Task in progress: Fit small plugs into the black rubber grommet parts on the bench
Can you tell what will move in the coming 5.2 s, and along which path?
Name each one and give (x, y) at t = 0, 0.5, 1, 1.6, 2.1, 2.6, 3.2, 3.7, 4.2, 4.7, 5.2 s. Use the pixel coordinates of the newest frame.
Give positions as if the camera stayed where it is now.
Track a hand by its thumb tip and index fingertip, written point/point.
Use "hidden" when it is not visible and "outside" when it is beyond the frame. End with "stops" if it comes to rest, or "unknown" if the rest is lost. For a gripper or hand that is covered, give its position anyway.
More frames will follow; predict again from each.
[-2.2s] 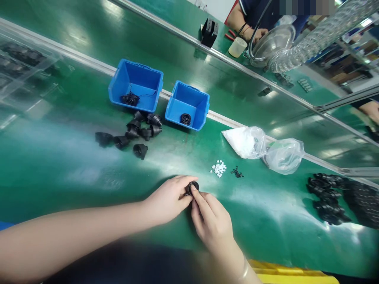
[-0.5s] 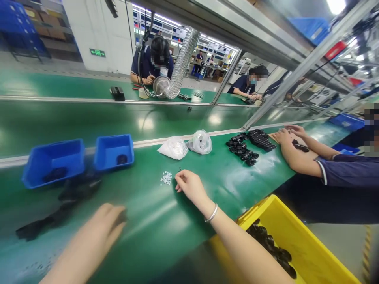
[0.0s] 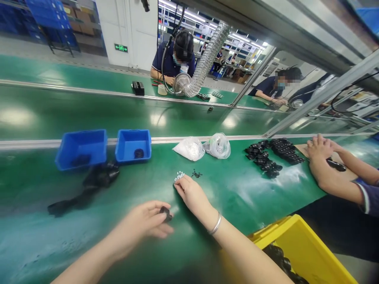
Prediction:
black rubber grommet: (166, 214) (156, 209) (157, 207) (158, 205) (159, 205) (160, 204) (157, 205) (158, 204) (156, 205) (156, 203) (151, 196)
small black plug: hidden hidden hidden hidden (202, 174) (187, 182) hidden hidden hidden hidden hidden
left hand: (169, 212)/(171, 209) (166, 214)/(167, 204) (161, 212)/(166, 198) (157, 212)/(164, 194) (164, 209)/(164, 195) (166, 210)/(165, 196) (161, 211)/(166, 196) (161, 211)/(164, 194) (161, 210)/(165, 194) (161, 209)/(164, 193) (150, 202)/(164, 189)
right hand: (177, 185)/(175, 187) (178, 186)/(175, 187) (164, 205)/(161, 208) (161, 207)/(159, 210) (205, 175)/(204, 174) (190, 181)/(189, 184) (162, 202)/(160, 205) (161, 202)/(159, 206) (160, 202)/(157, 206) (166, 201)/(159, 197) (165, 203)/(159, 198)

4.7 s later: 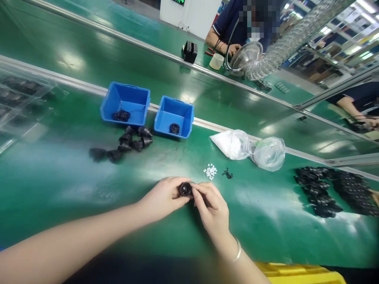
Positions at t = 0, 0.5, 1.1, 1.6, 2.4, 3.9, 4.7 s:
black rubber grommet: (185, 189) (181, 180) (176, 169) (178, 175) (182, 185) (182, 185) (239, 184)
small black plug: hidden hidden (179, 193) (188, 183) hidden hidden hidden
left hand: (189, 199)/(193, 182) (177, 185)/(195, 178) (174, 174)/(186, 161) (183, 184)/(184, 168) (184, 196)/(190, 181) (186, 192)/(191, 177) (172, 163)/(173, 149)
right hand: (196, 192)/(190, 185) (192, 193)/(187, 185) (182, 199)/(179, 190) (193, 187)/(190, 186) (188, 188)/(183, 187) (194, 196)/(194, 178) (235, 189)/(237, 180)

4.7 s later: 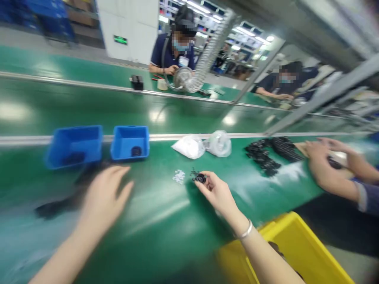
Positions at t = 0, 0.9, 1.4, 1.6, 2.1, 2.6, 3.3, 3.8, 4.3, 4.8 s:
black rubber grommet: hidden (137, 201) (154, 204) (146, 203) (151, 210) (153, 210) (157, 210) (157, 209) (154, 207) (152, 207)
small white plug: hidden hidden (182, 185) (181, 186) (155, 209) hidden hidden hidden hidden hidden
small black plug: hidden hidden hidden hidden hidden hidden hidden (198, 175) (157, 206) hidden
left hand: (133, 184)/(132, 171) (140, 183)/(146, 190) (157, 198)/(162, 195) (160, 204)/(160, 200) (158, 216)/(163, 204) (153, 218)/(164, 200) (162, 214)/(167, 200) (164, 214)/(165, 200) (161, 215)/(165, 202) (158, 214)/(164, 201)
right hand: (198, 184)/(199, 176) (187, 184)/(187, 187) (186, 185)/(185, 188) (184, 186)/(184, 190) (161, 210)/(156, 212) (160, 216)/(153, 211) (176, 199)/(172, 199) (201, 176)/(199, 177) (162, 205)/(160, 207) (158, 207)/(154, 209)

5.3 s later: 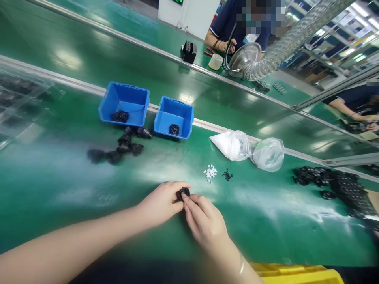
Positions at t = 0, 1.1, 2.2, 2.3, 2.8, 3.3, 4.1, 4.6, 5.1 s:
black rubber grommet: (184, 193) (180, 196) (168, 169) (167, 167) (172, 177) (178, 188) (182, 186) (180, 185) (173, 186)
left hand: (182, 203)/(192, 190) (191, 207)/(195, 191) (175, 177)/(185, 165) (177, 176)/(182, 163) (182, 187)/(184, 172) (179, 197)/(189, 183) (179, 194)/(186, 178) (181, 194)/(187, 178) (190, 189)/(193, 183)
right hand: (189, 210)/(181, 195) (193, 211)/(186, 194) (188, 192)/(186, 182) (185, 187)/(183, 179) (190, 184)/(187, 185) (185, 189)/(181, 188) (183, 199)/(179, 182) (182, 200)/(175, 183) (202, 191)/(198, 176)

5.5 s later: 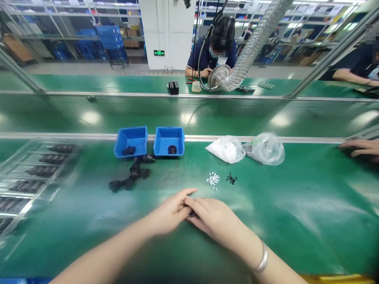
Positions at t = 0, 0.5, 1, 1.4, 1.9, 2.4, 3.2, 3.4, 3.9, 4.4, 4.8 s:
black rubber grommet: (191, 210) (305, 183) (361, 167) stops
black rubber grommet: (144, 173) (157, 182) (172, 192) (185, 207) (180, 203) (188, 203) (188, 209) stops
small white plug: hidden hidden hidden (216, 190) (215, 189) (212, 191) (188, 209) hidden hidden hidden hidden
right hand: (193, 217)/(186, 203) (301, 192)/(317, 185) (223, 194)/(221, 194) (220, 189)/(221, 195) (219, 191)/(220, 196) (216, 191)/(217, 197) (194, 215)/(187, 209) (194, 216)/(186, 210) (236, 187)/(236, 188) (232, 188)/(230, 190) (194, 211)/(189, 208)

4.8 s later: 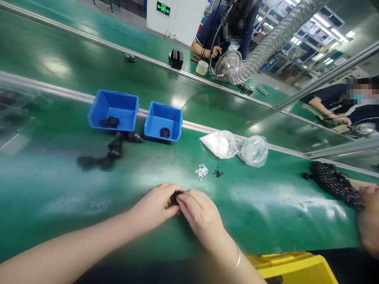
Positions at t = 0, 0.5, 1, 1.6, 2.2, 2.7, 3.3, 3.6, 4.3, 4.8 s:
black rubber grommet: (176, 197) (180, 193) (181, 193) (182, 199) (310, 184) stops
black rubber grommet: (115, 149) (115, 149) (115, 149) (115, 149) (120, 148) (162, 182) (168, 186) (173, 194) stops
small white plug: hidden hidden hidden hidden hidden hidden hidden (203, 176) (189, 188) (178, 196)
left hand: (178, 207)/(185, 197) (175, 202)/(181, 192) (177, 204)/(181, 192) (182, 204)/(189, 193) (120, 154)/(120, 149) (165, 186)/(170, 178) (179, 195)/(176, 186) (187, 194)/(183, 191) (186, 203)/(186, 191) (175, 204)/(186, 191)
right hand: (182, 202)/(176, 198) (181, 210)/(174, 192) (186, 205)/(180, 190) (177, 211)/(176, 196) (234, 184)/(231, 183) (207, 183)/(204, 186) (209, 183)/(208, 186) (208, 179)/(206, 183) (197, 192)/(193, 193) (181, 204)/(178, 201)

